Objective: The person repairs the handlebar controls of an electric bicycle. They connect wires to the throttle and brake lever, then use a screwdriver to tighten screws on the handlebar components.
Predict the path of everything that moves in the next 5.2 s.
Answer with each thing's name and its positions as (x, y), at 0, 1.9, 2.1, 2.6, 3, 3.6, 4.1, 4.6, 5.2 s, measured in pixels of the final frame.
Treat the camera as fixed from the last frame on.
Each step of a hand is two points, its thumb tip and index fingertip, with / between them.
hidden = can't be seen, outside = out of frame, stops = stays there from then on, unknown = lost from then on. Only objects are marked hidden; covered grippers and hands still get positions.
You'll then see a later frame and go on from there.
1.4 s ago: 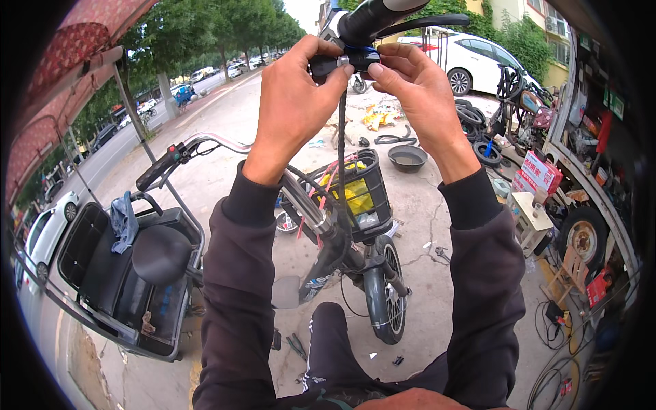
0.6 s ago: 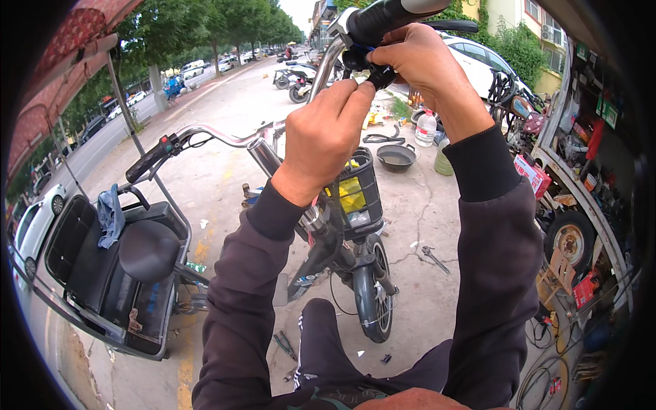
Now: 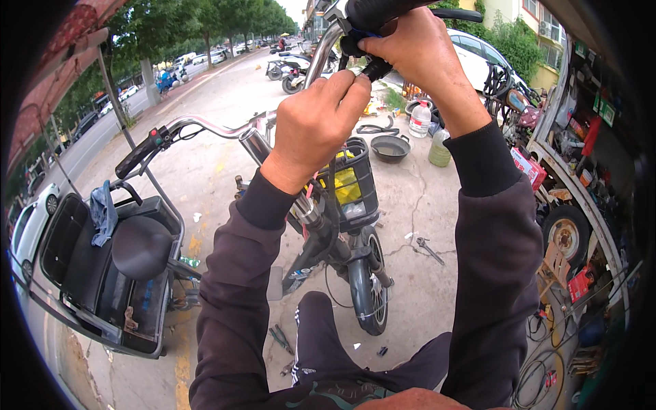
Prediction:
ignition lock barrel with keys: (375, 70) (350, 44) (350, 44) (361, 44) (365, 44) (361, 49) (359, 43) (351, 44) (351, 42)
black throttle grip with silver trim: (380, 9) (365, 10) (363, 14) (398, 1) outside (366, 11) outside outside outside
left hand: (351, 98)/(362, 80) (343, 51)/(330, 35) (325, 34)/(328, 27) (351, 64)/(341, 36) (351, 57)/(345, 39) (371, 46)/(345, 44) (360, 45)/(331, 44) (357, 43)/(326, 41) (356, 40)/(306, 18)
right hand: (371, 39)/(378, 21) (378, 37)/(368, 33) (376, 38)/(365, 36) (392, 39)/(374, 43) (398, 37)/(374, 43) (382, 37)/(364, 37) (387, 41)/(359, 43) (376, 49)/(364, 42) (373, 54)/(360, 41)

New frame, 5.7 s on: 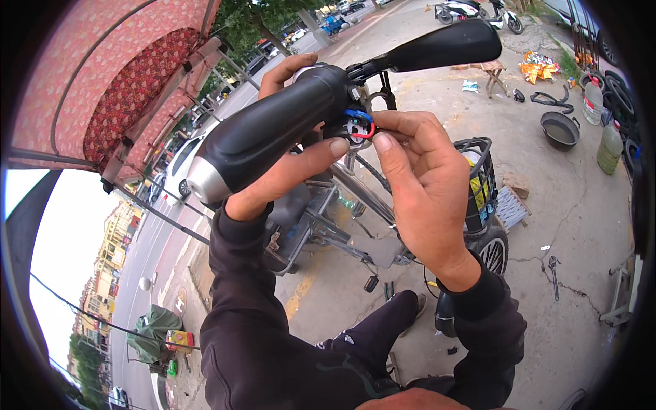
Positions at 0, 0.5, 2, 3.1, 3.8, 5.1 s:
ignition lock barrel with keys: (357, 129) (364, 148) (362, 141) (359, 140) (363, 133) (369, 137)
black throttle grip with silver trim: (272, 128) (305, 167) (289, 165) (284, 155) (286, 161) (297, 166)
left hand: (344, 147)/(309, 60) (348, 171)/(328, 87) (356, 168)/(329, 79) (354, 155)/(325, 79) (360, 154)/(331, 77) (362, 155)/(340, 80)
right hand: (384, 138)/(376, 121) (367, 149)/(375, 143) (374, 152)/(383, 140) (368, 161)/(376, 151) (376, 153)/(387, 135) (379, 145)/(386, 129)

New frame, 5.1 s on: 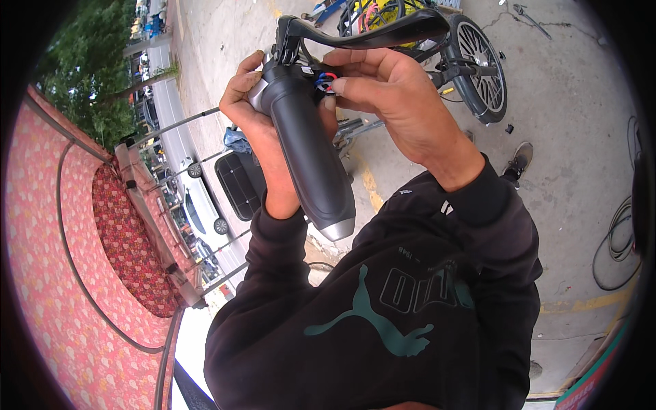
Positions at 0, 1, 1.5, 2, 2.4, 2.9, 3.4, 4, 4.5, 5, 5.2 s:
black throttle grip with silver trim: (309, 154) (315, 158) (318, 159) (318, 161) (316, 155) (307, 157) (293, 158) (300, 161) (303, 158) (309, 157) (310, 161)
right hand: (341, 84)/(326, 64) (336, 88)/(323, 67) (341, 87)/(328, 64) (339, 82)/(332, 62) (343, 86)/(330, 64) (339, 86)/(330, 66) (329, 89)/(316, 73) (336, 86)/(327, 74) (344, 80)/(326, 72) (355, 84)/(350, 80) (355, 90)/(352, 82)

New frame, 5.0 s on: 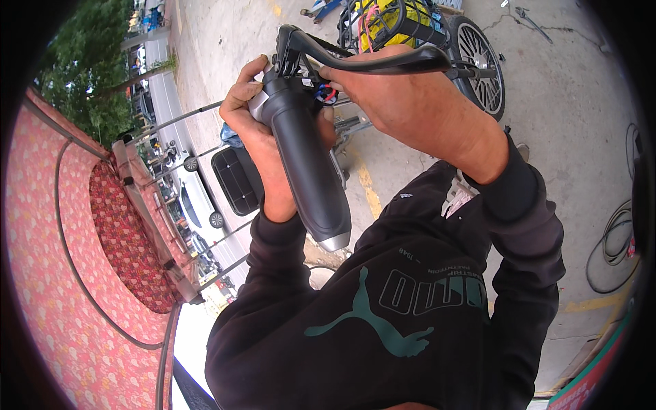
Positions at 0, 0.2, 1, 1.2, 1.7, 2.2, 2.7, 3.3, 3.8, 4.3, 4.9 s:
ignition lock barrel with keys: (325, 94) (325, 96) (287, 90) (260, 90) (265, 83) (271, 75) (279, 66) (296, 56) (303, 64) (301, 56) (297, 60)
black throttle grip with silver trim: (309, 162) (309, 166) (245, 147) (224, 146) hidden hidden hidden (251, 54) (260, 47) (249, 18) (252, 31)
small black plastic cover: (506, 129) (506, 129) (506, 129) (506, 129) (506, 129) (521, 145) (580, 79) outside (308, 12) (304, 18) (291, 15)
left hand: (335, 108)/(256, 82) (334, 110)/(255, 83) (289, 96)/(237, 77) (267, 104)/(223, 85) (163, 128)/(153, 111) (177, 148)/(163, 131) (282, 75)/(262, 52) (307, 62)/(276, 27) (299, 67)/(272, 22) (281, 51)/(264, 5) (237, 57)/(265, 37)
right hand: (355, 92)/(351, 88) (355, 97)/(352, 90) (313, 87)/(311, 91) (339, 105)/(343, 87) (501, 144)/(510, 147) (515, 143)/(517, 146) (581, 76)/(579, 72) (376, 69)/(363, 68) (337, 56)/(309, 84) (338, 60)/(307, 82) (334, 51)/(299, 70)

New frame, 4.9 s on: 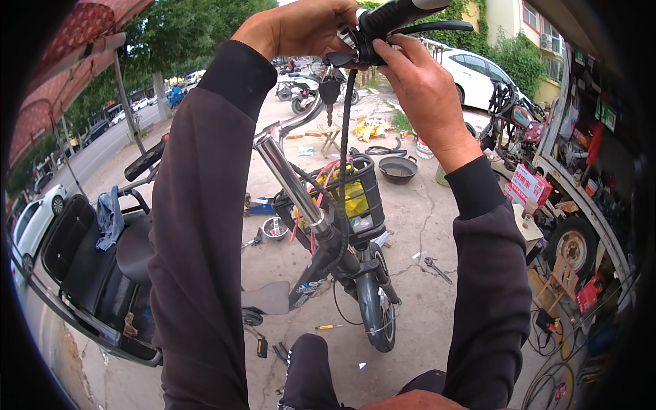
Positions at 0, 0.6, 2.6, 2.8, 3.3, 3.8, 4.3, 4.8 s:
black throttle grip with silver trim: (395, 14) (395, 15) (339, 48) (330, 50) (336, 44) (378, 39) (403, 51) (414, 57)
small black plastic cover: (371, 53) (369, 53) (380, 53) (373, 56) (378, 54) (386, 54) hidden hidden
left hand: (360, 18)/(375, 30) (361, 46)/(373, 17) (337, 87)/(339, 46) (328, 88)/(334, 45) (330, 92)/(335, 44) (350, 98)/(341, 54) (376, 91)/(352, 53) (381, 92)/(367, 50)
right hand: (387, 67)/(379, 42) (386, 65)/(378, 45) (352, 79)/(349, 85) (344, 83)/(344, 85) (353, 68)/(346, 83) outside/(413, 34) (398, 7)/(430, 55) (405, 43)/(428, 65)

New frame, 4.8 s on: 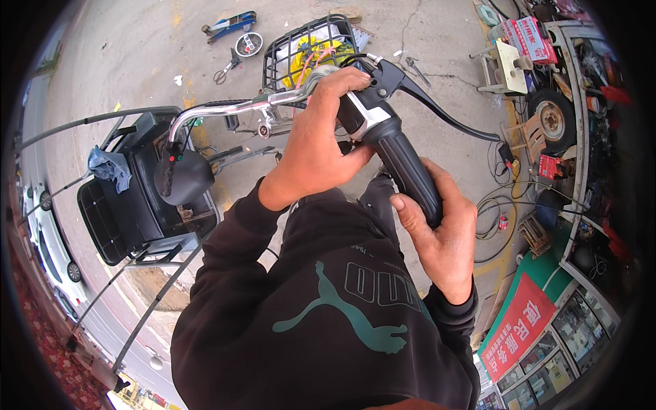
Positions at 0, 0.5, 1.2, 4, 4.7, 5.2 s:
black throttle grip with silver trim: (404, 167) (405, 174) (357, 142) hidden (396, 61) (396, 52)
left hand: (371, 142)/(366, 80) (371, 144)/(365, 82) (319, 119)/(309, 60) unknown
right hand: (391, 201)/(416, 163) (430, 207)/(439, 163) (393, 230)/(418, 188) (418, 127)/(417, 126) (427, 119)/(425, 103) (396, 77)/(392, 61)

